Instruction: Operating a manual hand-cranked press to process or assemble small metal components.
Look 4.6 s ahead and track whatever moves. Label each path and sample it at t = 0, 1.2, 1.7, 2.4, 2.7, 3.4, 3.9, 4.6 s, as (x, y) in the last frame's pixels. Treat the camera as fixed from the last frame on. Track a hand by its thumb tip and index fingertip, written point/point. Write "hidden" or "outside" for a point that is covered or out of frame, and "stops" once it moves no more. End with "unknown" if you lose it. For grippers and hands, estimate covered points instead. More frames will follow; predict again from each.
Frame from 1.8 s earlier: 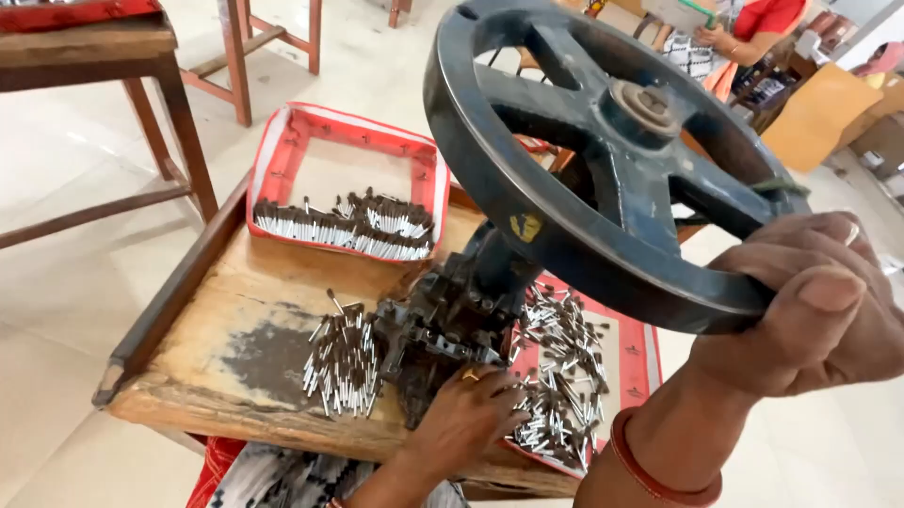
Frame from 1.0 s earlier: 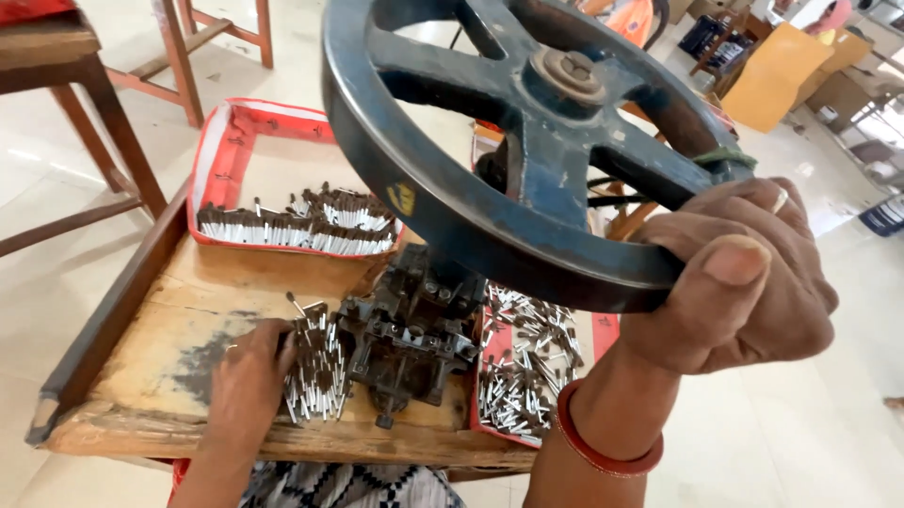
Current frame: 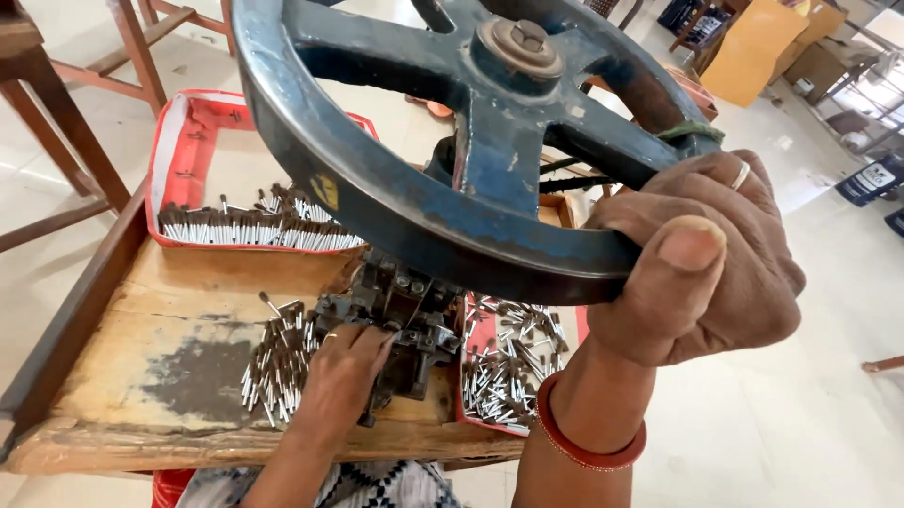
blue spoked press handwheel: (506, 87) (447, 99) (479, 107) (478, 93) (495, 82) (515, 79) (501, 85) (475, 88)
small metal pin with dark tip: hidden hidden hidden hidden (350, 349) (391, 328) (389, 330) hidden
left hand: (385, 342)/(379, 335) (384, 367)/(390, 331) (407, 406)/(400, 392) (224, 358)/(218, 355) (342, 363)/(340, 349) (396, 386)/(386, 331) (396, 384)/(386, 334) (397, 368)/(385, 334)
right hand: (712, 241)/(605, 220) (313, 182)/(386, 249) (654, 226)/(575, 234) (674, 226)/(588, 210) (692, 231)/(596, 215) (686, 228)/(593, 213) (691, 239)/(594, 228) (579, 200)/(549, 250)

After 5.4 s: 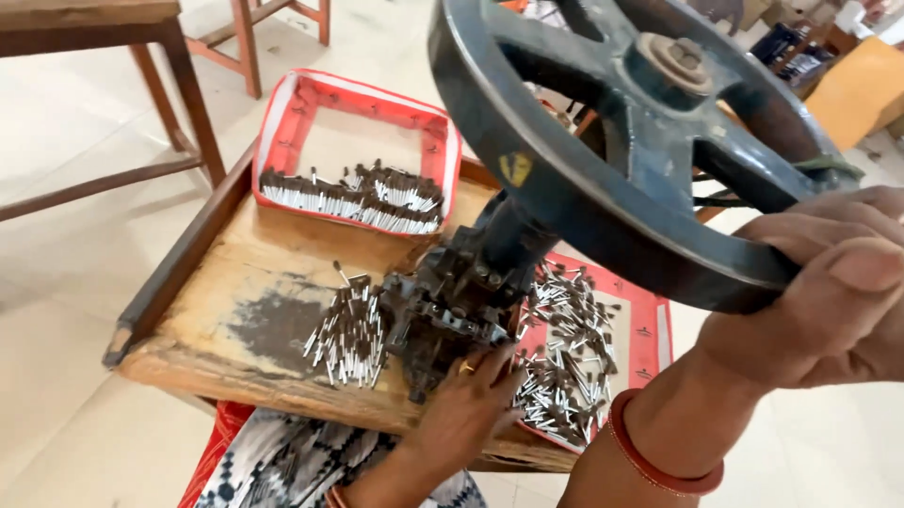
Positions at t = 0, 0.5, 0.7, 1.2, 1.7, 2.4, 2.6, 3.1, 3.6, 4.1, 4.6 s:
blue spoked press handwheel: (658, 102) (652, 102) (682, 103) (708, 99) (708, 105) (671, 121) (670, 100) (685, 114) (709, 107) (704, 121) (662, 108)
small metal pin with dark tip: hidden (297, 319) (324, 320) (392, 322) (460, 324) hidden hidden hidden hidden hidden hidden
small metal pin with dark tip: hidden hidden hidden (304, 331) (304, 331) (304, 331) (347, 331) (454, 331) (473, 315) (473, 329) hidden
left hand: (519, 412)/(521, 373) (291, 331)/(282, 327) (349, 331)/(348, 317) (472, 348)/(456, 314) (454, 365)/(456, 324) (493, 395)/(485, 375) (309, 332)/(302, 329) (439, 344)/(439, 333) (460, 365)/(456, 317) (457, 362)/(461, 330) (476, 366)/(495, 343)
right hand: (865, 238)/(749, 226) (884, 255)/(811, 239) (892, 276)/(746, 251) outside/(760, 245) (746, 212)/(685, 247) (831, 251)/(723, 247) (845, 248)/(723, 236) outside/(752, 254) outside/(752, 253) (617, 152)/(625, 258) outside/(770, 252)

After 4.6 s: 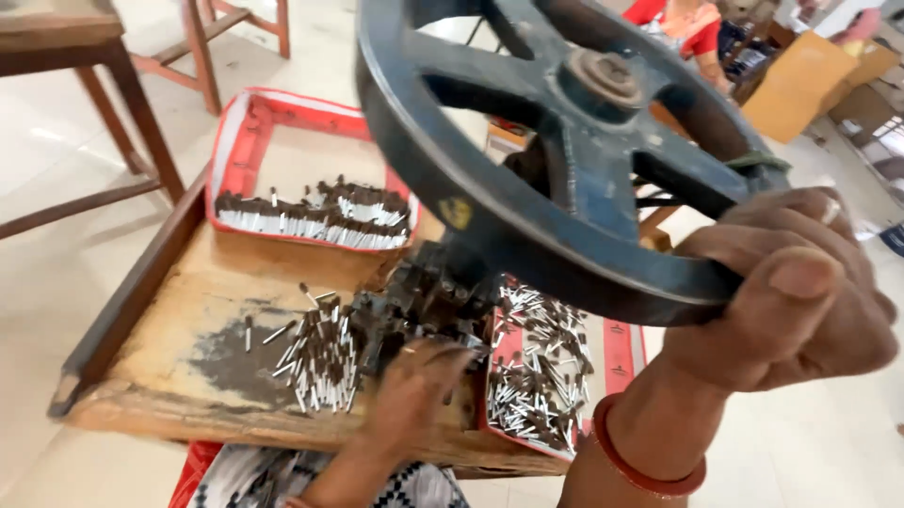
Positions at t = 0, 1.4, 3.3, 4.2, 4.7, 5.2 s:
blue spoked press handwheel: (590, 116) (625, 120) (607, 111) (621, 117) (613, 119) (611, 115)
small metal pin with dark tip: (278, 333) (437, 332) hidden hidden hidden hidden
small metal pin with dark tip: (249, 333) (249, 333) (279, 320) (444, 332) stops
left hand: (453, 376)/(471, 352) (439, 380)/(432, 331) (267, 335)/(258, 330) (439, 386)/(437, 331) stops
right hand: (830, 272)/(704, 246) (802, 265)/(689, 243) (689, 290)/(699, 250) (793, 256)/(672, 246) (777, 276)/(680, 251) (791, 252)/(681, 247)

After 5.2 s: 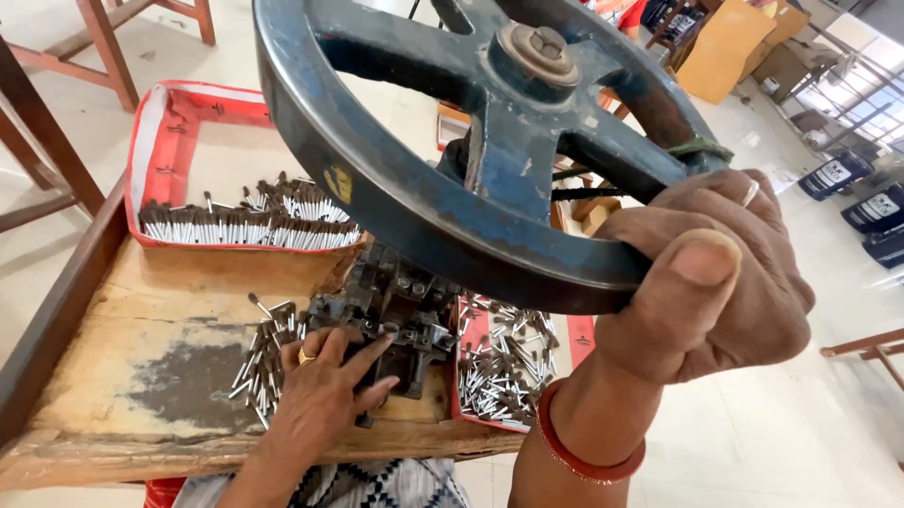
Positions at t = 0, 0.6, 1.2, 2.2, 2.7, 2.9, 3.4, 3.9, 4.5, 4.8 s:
blue spoked press handwheel: (523, 93) (502, 95) (503, 92) (522, 97) (513, 103) (515, 97) (498, 95) (497, 85) (506, 95) (517, 97)
left hand: (390, 386)/(384, 337) (386, 358)/(397, 339) (204, 387)/(198, 380) (389, 390)/(376, 333) (383, 394)/(376, 342) (385, 380)/(377, 338) (377, 365)/(392, 337) (226, 398)/(219, 391) (373, 343)/(367, 335) (390, 377)/(376, 328)
right hand: (720, 241)/(612, 232) (701, 235)/(605, 233) (681, 233)/(625, 239) (720, 251)/(603, 233) (716, 247)/(605, 236) (676, 212)/(589, 243) (683, 227)/(603, 223) (681, 237)/(622, 244) (708, 246)/(603, 225) (712, 238)/(601, 224)

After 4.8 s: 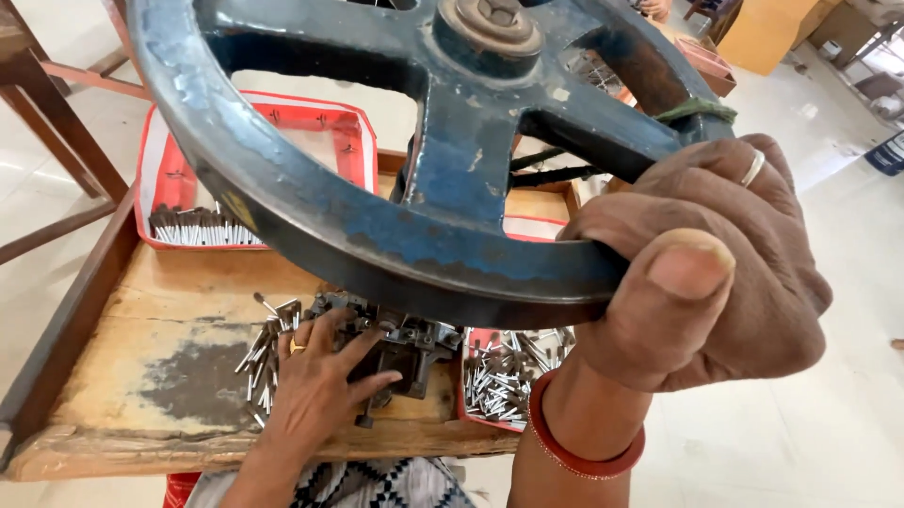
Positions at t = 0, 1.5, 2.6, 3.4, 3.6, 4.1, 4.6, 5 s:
blue spoked press handwheel: (472, 71) (465, 68) (471, 64) (471, 81) (457, 84) (457, 71) (472, 68) (483, 63)
left hand: (394, 378)/(378, 328) (219, 367)/(212, 362) (388, 389)/(379, 333) (425, 386)/(434, 357) (296, 346)/(277, 357) (264, 349)/(256, 336) (390, 341)/(377, 313) (393, 379)/(384, 329)
right hand: (714, 242)/(592, 219) (601, 243)/(587, 224) (676, 233)/(580, 222) (669, 253)/(613, 239) (692, 244)/(618, 233) (676, 254)/(591, 235) (669, 246)/(576, 215) (680, 270)/(583, 230)

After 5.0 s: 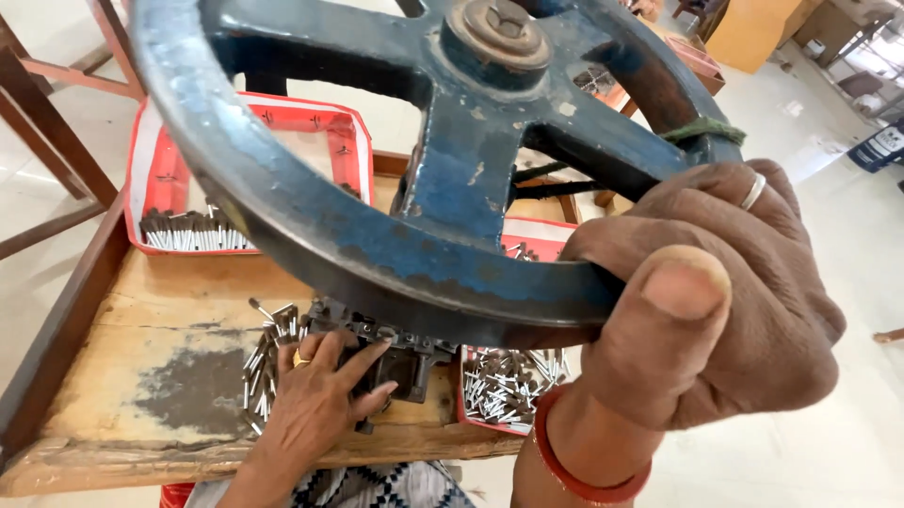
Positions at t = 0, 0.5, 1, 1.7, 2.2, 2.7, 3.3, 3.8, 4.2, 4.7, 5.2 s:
blue spoked press handwheel: (480, 82) (438, 102) (451, 88) (448, 89) (455, 98) (453, 103) (455, 104) (461, 96) (456, 81) (477, 84) (476, 92)
small metal pin with dark tip: hidden hidden hidden hidden hidden hidden hidden hidden (362, 351) (386, 339) (392, 337)
left hand: (391, 391)/(381, 340) (387, 362)/(390, 336) (273, 365)/(264, 362) (375, 354)/(369, 346) (387, 400)/(375, 345) (368, 395)/(377, 374) (451, 420)/(446, 398) (228, 380)/(220, 373) (362, 358)/(358, 344) (382, 352)/(377, 340) (394, 390)/(384, 338)
right hand: (695, 312)/(586, 252) (608, 258)/(544, 258) (674, 268)/(614, 258) (687, 295)/(577, 248) (675, 288)/(578, 247) (265, 103)/(364, 265) (679, 259)/(590, 250) (650, 269)/(584, 242) (685, 284)/(583, 240) (683, 278)/(587, 227) (694, 273)/(594, 232)

